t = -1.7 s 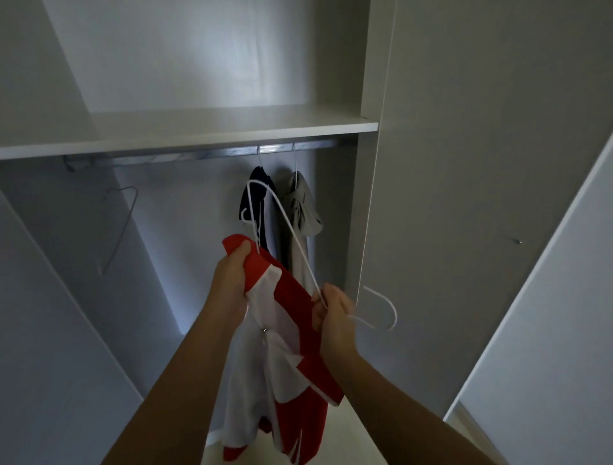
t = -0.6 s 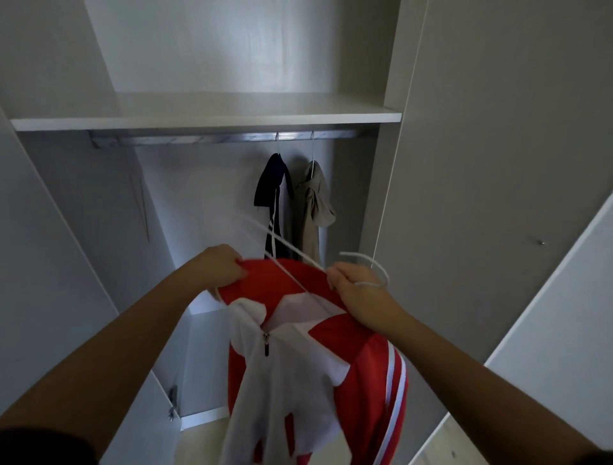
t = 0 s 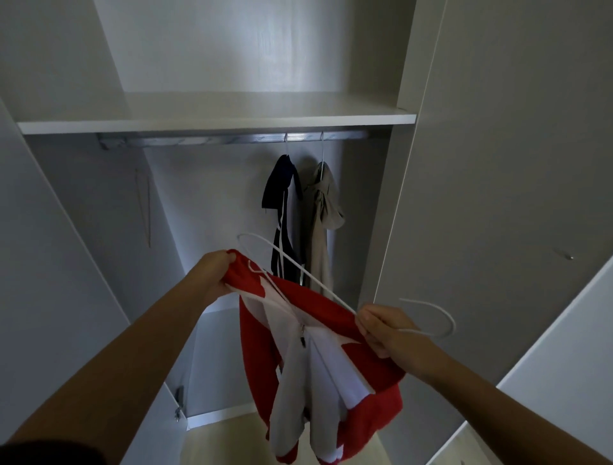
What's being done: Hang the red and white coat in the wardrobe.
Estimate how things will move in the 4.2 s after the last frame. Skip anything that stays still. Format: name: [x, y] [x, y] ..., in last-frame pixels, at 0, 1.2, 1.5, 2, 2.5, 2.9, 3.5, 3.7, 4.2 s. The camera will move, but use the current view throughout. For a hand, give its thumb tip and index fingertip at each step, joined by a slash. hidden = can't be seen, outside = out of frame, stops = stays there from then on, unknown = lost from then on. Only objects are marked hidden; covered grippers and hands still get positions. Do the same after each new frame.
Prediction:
red and white coat: [311, 360] [354, 368] [335, 354] [297, 344] [251, 270] [247, 238] [246, 226] [246, 220] [249, 231]
white wire hanger: [358, 314] [371, 290] [357, 291] [287, 261] [240, 196] [234, 170] [231, 162] [235, 152] [241, 165]
left hand: [234, 259]/[240, 258] [293, 280]/[299, 287] [290, 250]/[300, 261] [242, 251]/[242, 253] [219, 211]/[215, 211] [215, 189]/[217, 182] [216, 180]/[215, 171] [216, 171]/[215, 161] [216, 188]/[215, 182]
right hand: [355, 311]/[365, 336] [356, 286]/[360, 307] [341, 291]/[342, 309] [281, 273]/[282, 280] [240, 203]/[238, 215] [235, 174]/[232, 182] [231, 165]/[230, 174] [234, 152]/[233, 161] [251, 175]/[249, 167]

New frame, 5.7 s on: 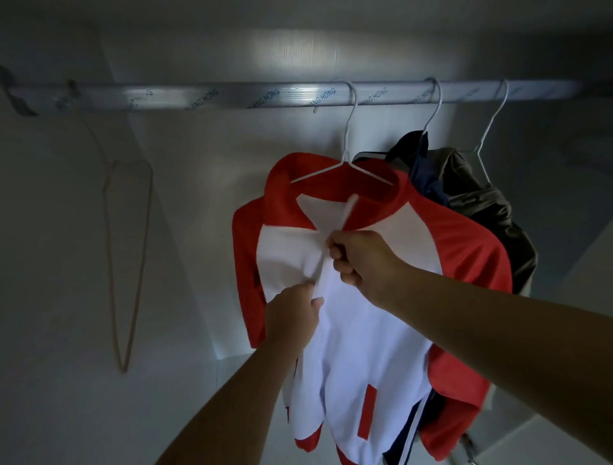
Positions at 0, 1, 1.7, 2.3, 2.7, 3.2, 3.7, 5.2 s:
red and white coat: [359, 302] [382, 279] [393, 296] [363, 284] [328, 272] [342, 280] [363, 275] [359, 273]
navy and white track jacket: [421, 173] [421, 173] [421, 173] [421, 173] [421, 173] [421, 173] [421, 173] [420, 286]
left hand: [323, 289]/[313, 286] [396, 212]/[381, 221] [378, 207]/[365, 225] [336, 221]/[325, 242] [321, 235]/[314, 242] [262, 211]/[257, 213] [242, 214]/[232, 220] [382, 187]/[355, 171]
right hand: [333, 242]/[328, 248] [416, 260]/[424, 273] [429, 282]/[444, 284] [411, 245]/[416, 246] [370, 230]/[382, 238] [373, 209]/[361, 198] [406, 197]/[384, 194] [468, 223]/[471, 206]

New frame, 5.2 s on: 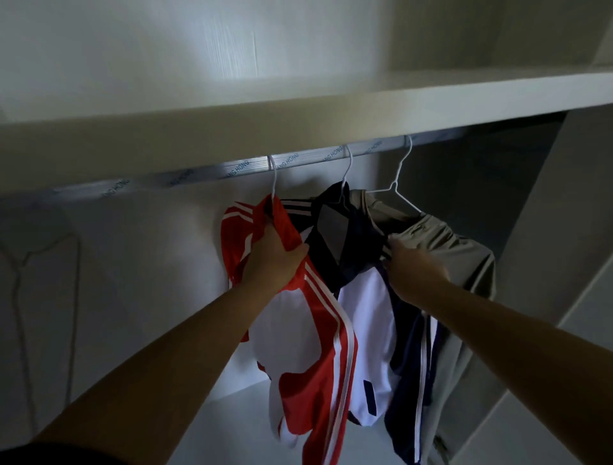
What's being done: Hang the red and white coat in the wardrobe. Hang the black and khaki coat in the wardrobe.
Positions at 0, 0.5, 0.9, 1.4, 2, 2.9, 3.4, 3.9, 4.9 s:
red and white coat: [292, 331] [297, 346] [335, 386] hidden hidden hidden hidden hidden hidden
navy and white track jacket: [369, 312] [342, 316] [321, 319] [321, 319] hidden hidden hidden hidden hidden
left hand: [308, 239]/[285, 224] [301, 261]/[266, 229] [383, 436]/[338, 365] unknown
right hand: [390, 260]/[392, 242] [372, 299]/[376, 278] outside/[468, 445] unknown

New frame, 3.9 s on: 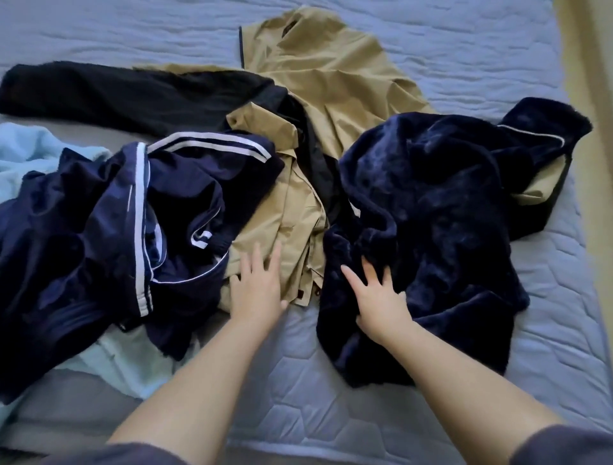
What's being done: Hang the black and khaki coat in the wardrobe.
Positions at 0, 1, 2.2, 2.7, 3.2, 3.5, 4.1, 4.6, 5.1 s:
black and khaki coat: [287, 153] hidden hidden hidden hidden hidden hidden hidden outside

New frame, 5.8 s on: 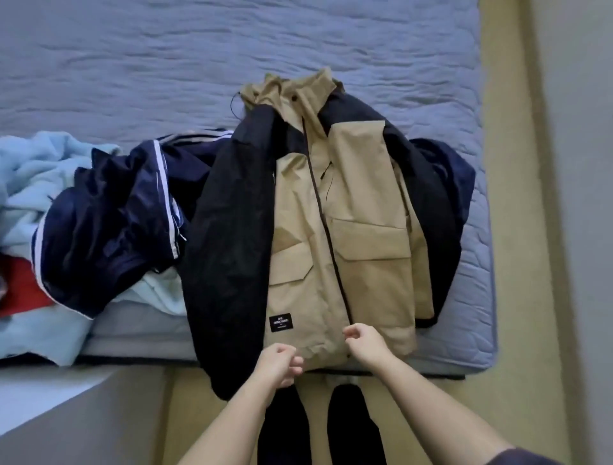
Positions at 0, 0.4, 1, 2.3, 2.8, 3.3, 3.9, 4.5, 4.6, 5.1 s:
black and khaki coat: [321, 235] [317, 222] [318, 225] [322, 237] [322, 238] [322, 235] [325, 241] [327, 249] [327, 250] [327, 254]
left hand: [291, 351]/[299, 354] [326, 344]/[324, 353] [334, 335]/[338, 343] [346, 318]/[341, 338] [357, 338]/[348, 346] [353, 339]/[343, 344] [337, 343]/[344, 342] [346, 365]/[354, 359] [345, 361]/[348, 356] [348, 347]/[346, 346]
right hand: [350, 341]/[342, 333] [360, 327]/[372, 329] [386, 331]/[383, 324] [360, 364]/[358, 360] [362, 363]/[359, 362] [361, 355]/[360, 356] [358, 358]/[357, 360] [365, 360]/[363, 360] [365, 361]/[363, 361] [363, 353]/[361, 350]

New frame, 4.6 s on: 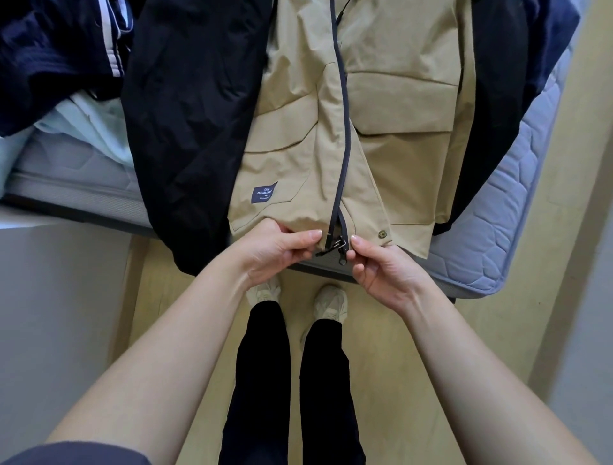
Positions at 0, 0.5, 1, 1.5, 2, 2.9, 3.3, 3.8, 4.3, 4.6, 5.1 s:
black and khaki coat: [328, 91] [324, 106] [321, 112] [318, 111] [322, 112] [323, 84] [321, 78] [310, 60] [309, 58] [307, 58] [315, 67]
left hand: [322, 236]/[327, 233] [329, 218]/[327, 215] [325, 222]/[321, 220] [322, 222]/[318, 222] [327, 235]/[320, 225] [325, 233]/[303, 247] [315, 234]/[299, 251] [303, 245]/[293, 261] [307, 221]/[264, 221] [357, 216]/[321, 226] [358, 226]/[328, 211]
right hand: [348, 241]/[345, 240] [348, 230]/[345, 224] [339, 229]/[337, 222] [340, 228]/[336, 221] [342, 223]/[341, 223] [327, 242]/[321, 256] [329, 257]/[323, 261] [339, 192]/[334, 190] [336, 190]/[331, 203] [338, 191]/[332, 203] [353, 176]/[349, 197]

